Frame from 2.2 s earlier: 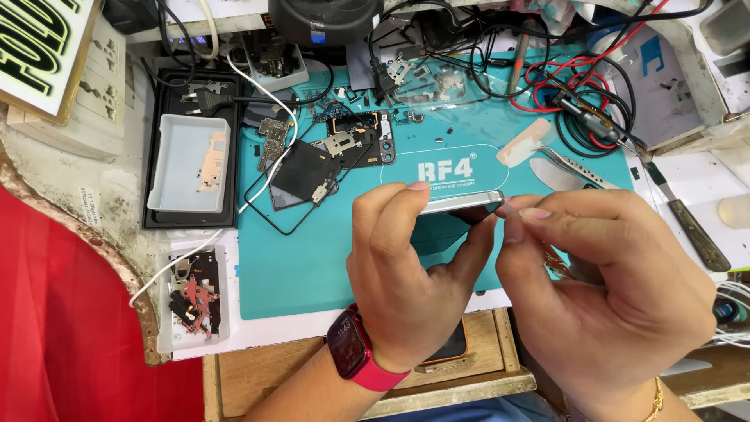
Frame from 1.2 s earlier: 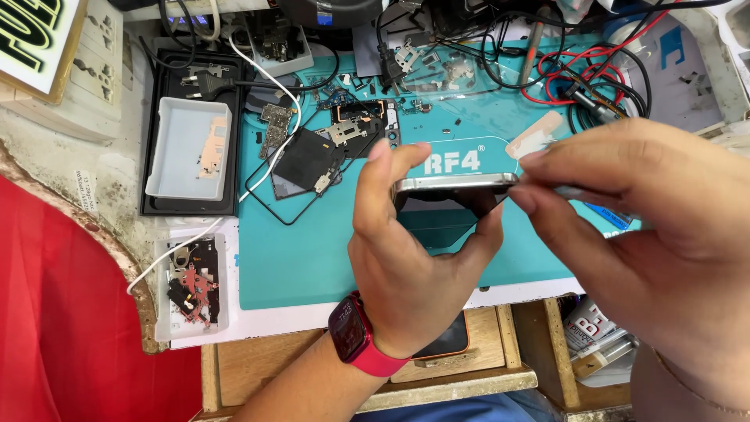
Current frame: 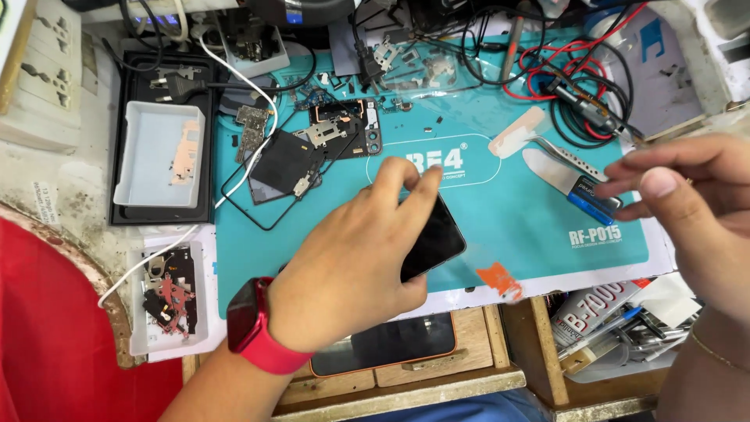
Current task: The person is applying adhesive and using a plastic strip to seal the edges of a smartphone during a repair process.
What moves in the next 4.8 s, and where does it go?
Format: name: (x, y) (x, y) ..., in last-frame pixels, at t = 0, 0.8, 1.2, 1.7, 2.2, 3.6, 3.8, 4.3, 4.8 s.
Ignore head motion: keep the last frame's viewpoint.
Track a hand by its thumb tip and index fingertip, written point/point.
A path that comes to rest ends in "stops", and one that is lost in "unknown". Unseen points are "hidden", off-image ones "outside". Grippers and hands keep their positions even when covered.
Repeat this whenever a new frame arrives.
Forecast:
foldable smartphone: (404, 244) (385, 233) (397, 230) (398, 235) (394, 244) (394, 254) (395, 254) (400, 250) (395, 257)
orange and clear pry strip: (497, 279) (456, 267) (482, 260) (486, 256) (493, 254) (501, 262) stops
translucent squeeze bottle: (739, 202) (739, 202) (739, 202) (739, 202) (739, 202) (739, 202) (739, 202) (739, 202) (730, 227)
left hand: (409, 272)/(434, 178) (438, 251)/(411, 182) (437, 237)/(420, 170) (440, 252)/(429, 178) (426, 265)/(434, 190) (435, 289)/(438, 202) (432, 282)/(440, 204) (439, 287)/(439, 194) (440, 290)/(438, 197)
right hand: (652, 171)/(636, 157) (478, 256)/(468, 259) (483, 245)/(479, 262) (491, 257)/(495, 278) (489, 258)/(501, 285) (491, 270)/(512, 296) (492, 270)/(516, 296) outside (727, 230)/(722, 259)

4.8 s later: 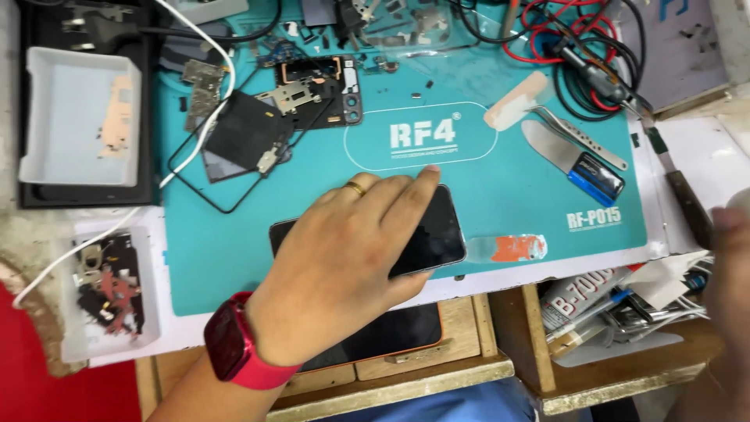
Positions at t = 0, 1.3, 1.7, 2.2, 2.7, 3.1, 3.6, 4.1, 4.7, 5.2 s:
foldable smartphone: (381, 240) (368, 239) stops
orange and clear pry strip: (507, 249) (507, 249) (507, 249) (499, 233) (506, 235) (501, 234) (498, 235) (492, 234) (496, 235) (488, 232)
left hand: (431, 275)/(431, 171) (420, 269)/(425, 153) (427, 261)/(411, 180) stops

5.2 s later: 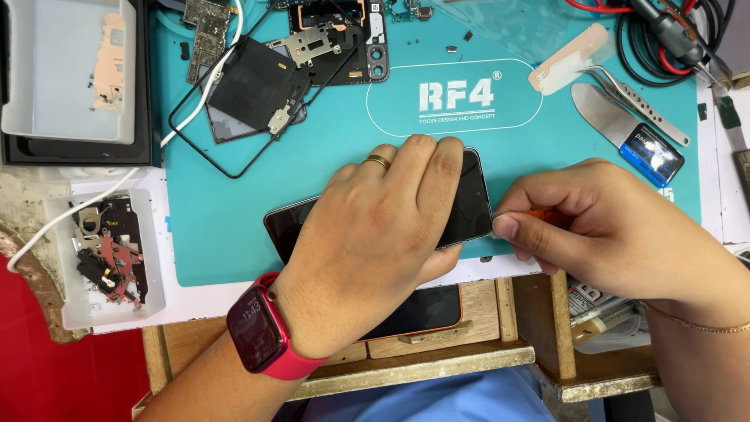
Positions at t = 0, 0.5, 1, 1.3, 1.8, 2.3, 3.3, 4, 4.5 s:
pale pink plastic strip: (570, 56) (570, 56) (570, 56) (556, 72) (591, 52) (628, 78) (551, 207) (542, 193) (568, 188)
left hand: (455, 256)/(443, 154) (453, 251)/(444, 157) (460, 253)/(442, 156) (461, 253)/(442, 159) (466, 244)/(452, 142) (465, 247)/(460, 146) (503, 226)/(489, 238) (495, 219)/(483, 237) (494, 233)/(486, 246)
right hand: (500, 225)/(516, 257) (498, 217)/(519, 254) (625, 51)/(605, 54) (573, 75)/(565, 48) (559, 61)/(596, 49) (706, 22)/(712, 18) (606, 170)/(586, 194) (603, 182)/(594, 181) (615, 167)/(595, 184)

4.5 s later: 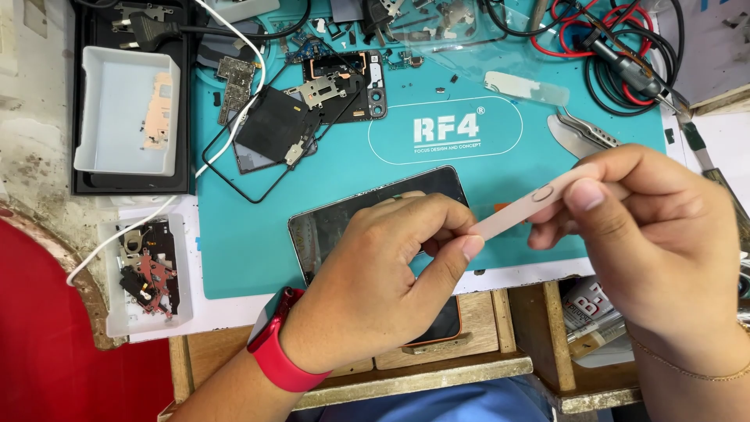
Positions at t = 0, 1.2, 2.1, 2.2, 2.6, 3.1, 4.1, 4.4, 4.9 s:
pale pink plastic strip: (533, 202) (525, 203) (483, 267) (481, 268) (400, 188) (397, 192) (406, 198) (401, 197) (397, 196)
B-7000 glue tube: (586, 302) (586, 302) (586, 302) (586, 302) (586, 302) (586, 302) (665, 333) outside (677, 360)
left hand: (473, 239)/(468, 251) (474, 233)/(466, 258) (480, 245)/(484, 256) (479, 243)/(481, 251) (384, 169)/(387, 198) (380, 173)/(385, 185) (392, 179)/(395, 194) (388, 177)/(390, 189) (386, 174)/(389, 192)
right hand: (576, 184)/(563, 199) (570, 211)/(558, 201) (728, 332)/(691, 335) (717, 333)/(680, 316) (705, 330)/(687, 308) (696, 357)/(688, 337) (682, 355)/(676, 315) outside (701, 350)/(662, 292)

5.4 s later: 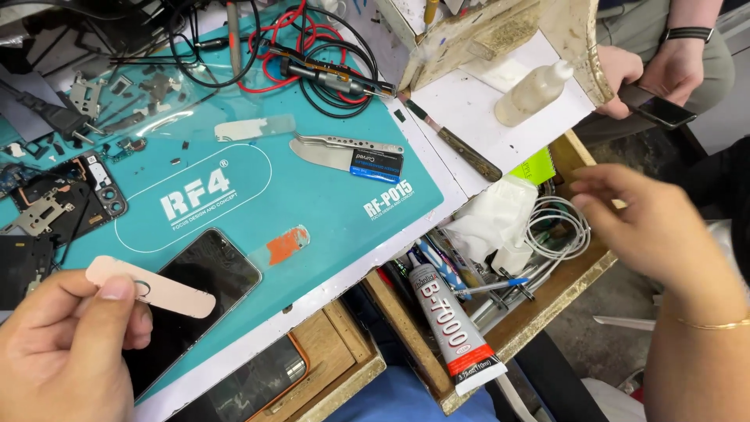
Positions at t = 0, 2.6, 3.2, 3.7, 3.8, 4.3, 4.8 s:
pale pink plastic strip: (152, 288) (241, 358) (278, 394) (276, 394) (274, 397) (282, 394) (278, 416)
black-handled scissors: hidden hidden (320, 391) (321, 388) (324, 388) (342, 380) (342, 391)
left hand: (122, 277)/(139, 289) (226, 337)/(230, 372) (263, 366)/(256, 414) (266, 360)/(255, 420) (266, 359)/outside (270, 366)/(259, 416) (273, 376)/outside

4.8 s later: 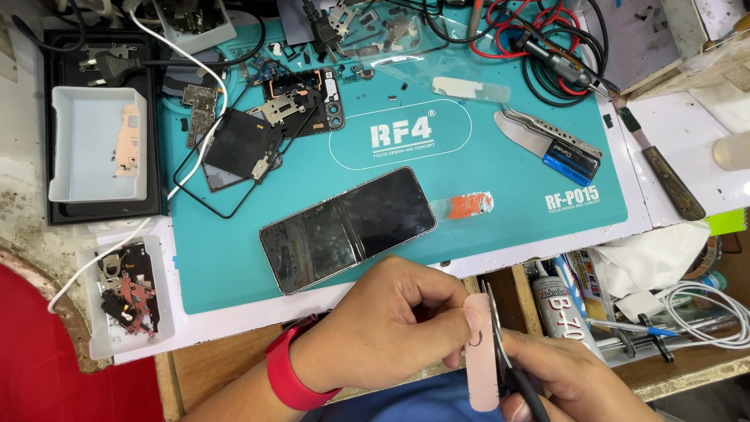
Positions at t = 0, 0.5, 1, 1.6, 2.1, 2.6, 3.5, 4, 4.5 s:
pale pink plastic strip: (480, 352) (472, 368) (458, 387) (453, 402) (453, 404) (478, 411) (473, 411) (485, 304) (483, 283)
black-handled scissors: (503, 358) (505, 367) (509, 389) (502, 408) (516, 400) (583, 362) (562, 342) (576, 318) (562, 304)
left hand: (478, 315)/(465, 356) (477, 328)/(458, 369) (466, 358)/(421, 371) (460, 390)/(422, 407) (465, 393)/(424, 418) (485, 414)/(431, 415) (481, 409)/(424, 407) (457, 302)/(474, 303) (485, 295)/(486, 312)
right hand: (500, 398)/(461, 340) (508, 408)/(469, 355) outside/(483, 382) outside/(484, 417) outside/(505, 412) (538, 410)/(530, 344) (535, 389)/(527, 332) (519, 353)/(539, 304) (508, 324)/(530, 287)

